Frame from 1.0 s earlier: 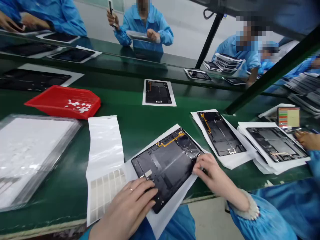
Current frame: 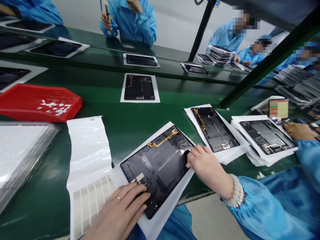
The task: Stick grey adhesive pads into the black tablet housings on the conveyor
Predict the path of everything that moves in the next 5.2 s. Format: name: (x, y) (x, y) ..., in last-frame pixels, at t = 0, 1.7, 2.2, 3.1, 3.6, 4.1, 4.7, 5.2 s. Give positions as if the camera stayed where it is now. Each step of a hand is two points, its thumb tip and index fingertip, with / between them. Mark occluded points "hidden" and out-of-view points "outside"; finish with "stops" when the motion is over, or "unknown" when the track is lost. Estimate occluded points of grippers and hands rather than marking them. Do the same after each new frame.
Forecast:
black tablet housing on white liner: (158, 168) (150, 86) stops
black tablet housing on white liner: (139, 87) (122, 88) (150, 102) (155, 155) (157, 159) stops
white backing sheet of grey pads: (91, 175) (91, 175) (91, 175) (99, 166) (96, 164) (96, 165) (96, 157) (96, 157)
grey adhesive pad: hidden hidden hidden hidden hidden (102, 175) (140, 176) (141, 177)
right hand: (187, 162)/(191, 162) (137, 90)/(141, 90) (165, 105)/(165, 102) (135, 190)/(141, 177) (116, 180)/(118, 181) (109, 169)/(112, 177) (145, 170)/(147, 176) (147, 169)/(148, 177)

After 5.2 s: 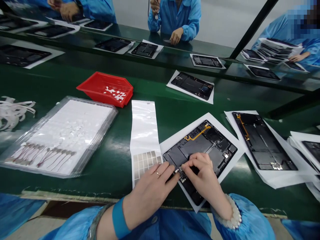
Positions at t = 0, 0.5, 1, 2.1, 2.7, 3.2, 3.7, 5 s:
left hand: (170, 180)/(179, 174) (170, 180)/(179, 174) (172, 180)/(180, 170) (181, 174)/(181, 171) (182, 177)/(181, 168) (182, 179)/(182, 167) stops
right hand: (184, 164)/(184, 171) (184, 165)/(184, 172) (184, 164)/(183, 171) (199, 154)/(197, 152) stops

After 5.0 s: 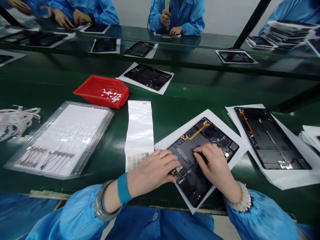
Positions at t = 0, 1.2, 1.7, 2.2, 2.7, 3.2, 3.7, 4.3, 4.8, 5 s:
small metal part with thin wires: hidden hidden (43, 158) outside (25, 191) (63, 174) (99, 157) (178, 171) (205, 196) (209, 205)
left hand: (177, 180)/(179, 168) (179, 192)/(178, 180) (41, 156)/(41, 161) outside/(4, 157) (23, 213)/(36, 203) (48, 182)/(60, 175) (41, 154)/(63, 144) (179, 176)/(172, 186) (205, 210)/(206, 201) (207, 224)/(213, 216)
right hand: (196, 153)/(195, 153) (196, 160)/(195, 155) unknown

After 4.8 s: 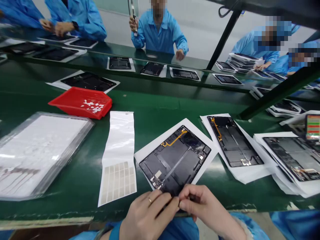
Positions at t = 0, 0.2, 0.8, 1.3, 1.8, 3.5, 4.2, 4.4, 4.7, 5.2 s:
black tablet housing on white liner: (175, 162) (175, 162) (173, 163) (172, 162) (170, 166) (158, 93) stops
black tablet housing on white liner: (234, 141) (234, 141) (234, 141) (234, 141) (234, 141) (227, 141) (230, 120) (231, 113) (182, 161) (169, 166)
small metal part with thin wires: (178, 199) (181, 206) (200, 147) (201, 147) (201, 155) hidden hidden hidden hidden hidden
left hand: (175, 210)/(179, 203) (176, 222)/(184, 216) (176, 199)/(177, 194) (175, 198)/(177, 194) (169, 206)/(172, 200) unknown
right hand: (175, 204)/(178, 206) (181, 212)/(185, 217) (202, 156)/(205, 164) (201, 156)/(202, 159) (203, 154)/(203, 157) (231, 115)/(234, 115) unknown

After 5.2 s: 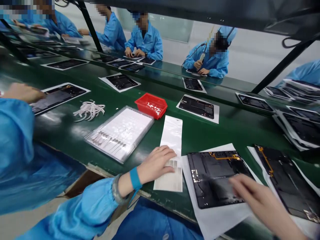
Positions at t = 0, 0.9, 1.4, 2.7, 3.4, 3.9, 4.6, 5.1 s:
grey adhesive pad: hidden (203, 162) (198, 180) (195, 179) (197, 177) stops
left hand: (174, 169)/(176, 157) (182, 174)/(184, 163) (193, 194)/(197, 189) (190, 195)/(195, 180) (192, 188)/(194, 179) (194, 187)/(196, 180) (193, 187)/(192, 175) (194, 182)/(199, 174)
right hand: (234, 186)/(237, 193) (205, 163)/(204, 168) (201, 178)/(201, 185) (199, 177)/(197, 182) (214, 176)/(210, 174) (213, 176)/(210, 176) (214, 176)/(211, 177) (258, 178)/(253, 177)

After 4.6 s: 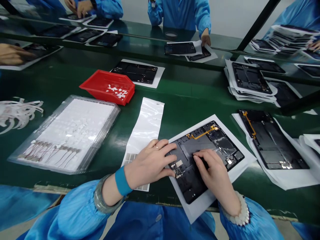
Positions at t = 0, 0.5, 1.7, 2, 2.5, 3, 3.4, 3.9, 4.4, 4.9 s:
black tablet housing on white liner: (271, 139) (271, 139) outside (235, 162) (212, 170) (200, 172) stops
white backing sheet of grey pads: (143, 140) (143, 140) (143, 140) (143, 140) (143, 140) (140, 148) (138, 149) (131, 150) stops
grey adhesive pad: hidden hidden hidden hidden hidden hidden (139, 160) (175, 153) (178, 171) (177, 171)
left hand: (175, 175)/(173, 163) (175, 171)/(179, 160) (227, 237)/(234, 208) (202, 158)/(198, 143) (176, 133)/(179, 134) (139, 166)/(141, 154) (141, 160)/(137, 160) (156, 172)/(161, 164) (168, 184)/(176, 178) (168, 181)/(174, 177)
right hand: (196, 157)/(194, 158) (241, 148)/(236, 147) outside (258, 160)/(262, 145) (235, 191)/(234, 173) unknown

